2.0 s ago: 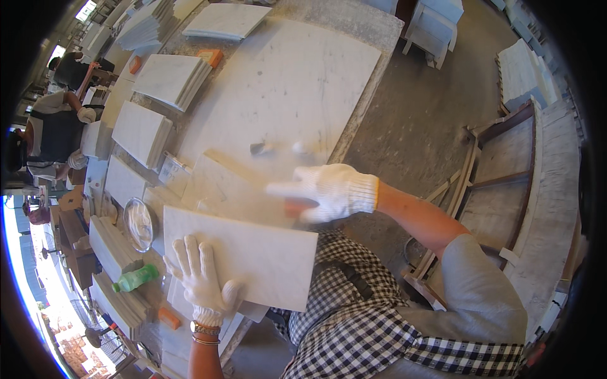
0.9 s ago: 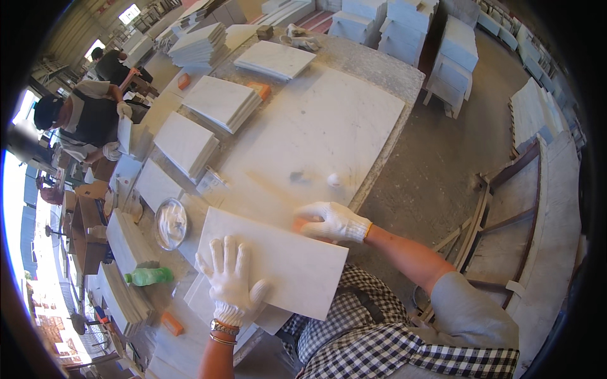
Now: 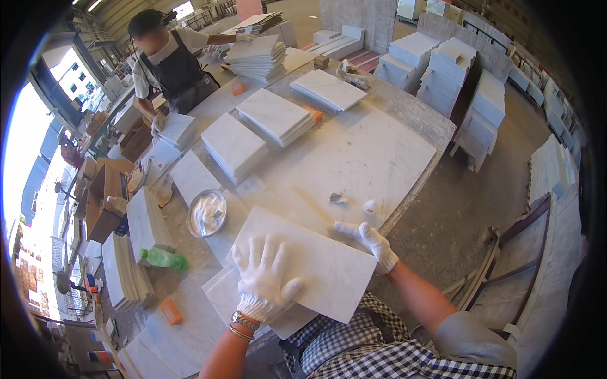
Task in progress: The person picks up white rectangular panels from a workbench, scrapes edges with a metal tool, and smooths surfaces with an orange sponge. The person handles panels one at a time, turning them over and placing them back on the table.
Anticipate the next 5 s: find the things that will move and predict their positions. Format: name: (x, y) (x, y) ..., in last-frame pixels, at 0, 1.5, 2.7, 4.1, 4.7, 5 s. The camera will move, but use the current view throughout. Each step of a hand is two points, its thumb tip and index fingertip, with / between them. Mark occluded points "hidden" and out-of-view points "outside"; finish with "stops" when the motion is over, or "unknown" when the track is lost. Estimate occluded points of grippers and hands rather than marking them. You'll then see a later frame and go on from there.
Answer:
white rectangular marble panel: (302, 263) (304, 260) (303, 269) (302, 280) (305, 278) (308, 277)
orange sanding sponge: hidden (335, 209) (335, 209) (361, 255) (372, 256) (377, 256)
left hand: (303, 282)/(282, 248) (308, 277)/(290, 244) (295, 276)/(273, 237) (293, 257)/(264, 219) (294, 255)/(267, 216) (295, 253)/(270, 214)
right hand: (365, 223)/(335, 227) (383, 262)/(382, 254) (358, 236)/(355, 225) (368, 266)/(341, 246) (373, 259)/(346, 238) (370, 264)/(346, 245)

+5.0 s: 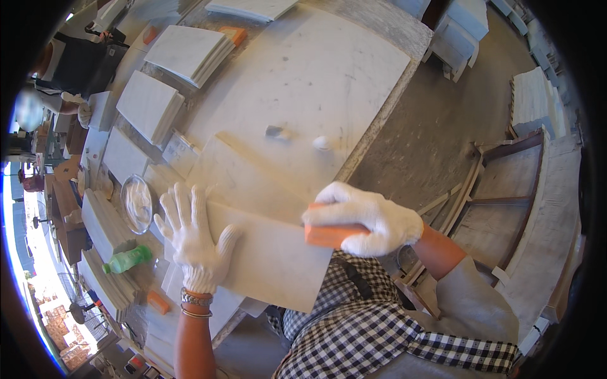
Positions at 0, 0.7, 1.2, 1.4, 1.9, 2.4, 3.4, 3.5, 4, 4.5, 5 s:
white rectangular marble panel: (258, 253) (255, 235) (240, 235) (248, 233) (249, 219) (250, 217) (260, 146) (250, 138) (186, 87) (154, 94) (143, 104)
orange sanding sponge: (335, 230) (264, 153) (269, 148) stops
left hand: (236, 227)/(194, 188) (244, 217)/(206, 183) (307, 258)/(280, 215) (190, 242)/(160, 231) (201, 260)/(171, 251) (216, 259)/(181, 248) (223, 264)/(187, 252) (227, 266)/(189, 254) (233, 279)/(193, 261) (244, 282)/(205, 263) (238, 280)/(201, 262)
right hand: (327, 237)/(292, 214) (282, 173)/(272, 143) (310, 208)/(300, 178) (303, 220)/(293, 188) (281, 196)/(302, 193) (281, 193)/(298, 191) (297, 140)/(303, 146) (294, 125)/(299, 136) (213, 63)/(226, 72) (169, 70)/(181, 75) (161, 61)/(169, 58)

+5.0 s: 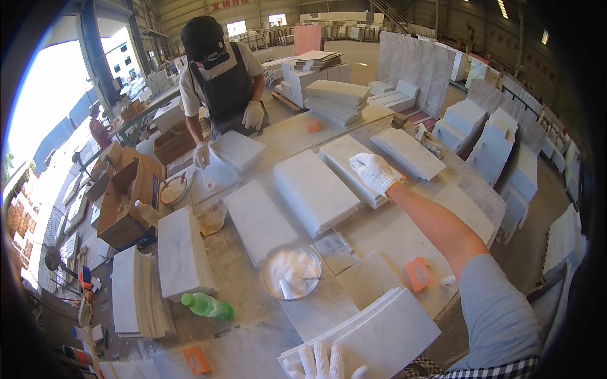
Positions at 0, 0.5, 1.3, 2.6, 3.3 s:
left hand: (361, 369)/(335, 347) (360, 359)/(331, 340) outside outside outside
right hand: (351, 164)/(352, 166) (390, 254)/(387, 241) outside/(292, 378) (378, 366)/(384, 318) (366, 328)/(378, 282)

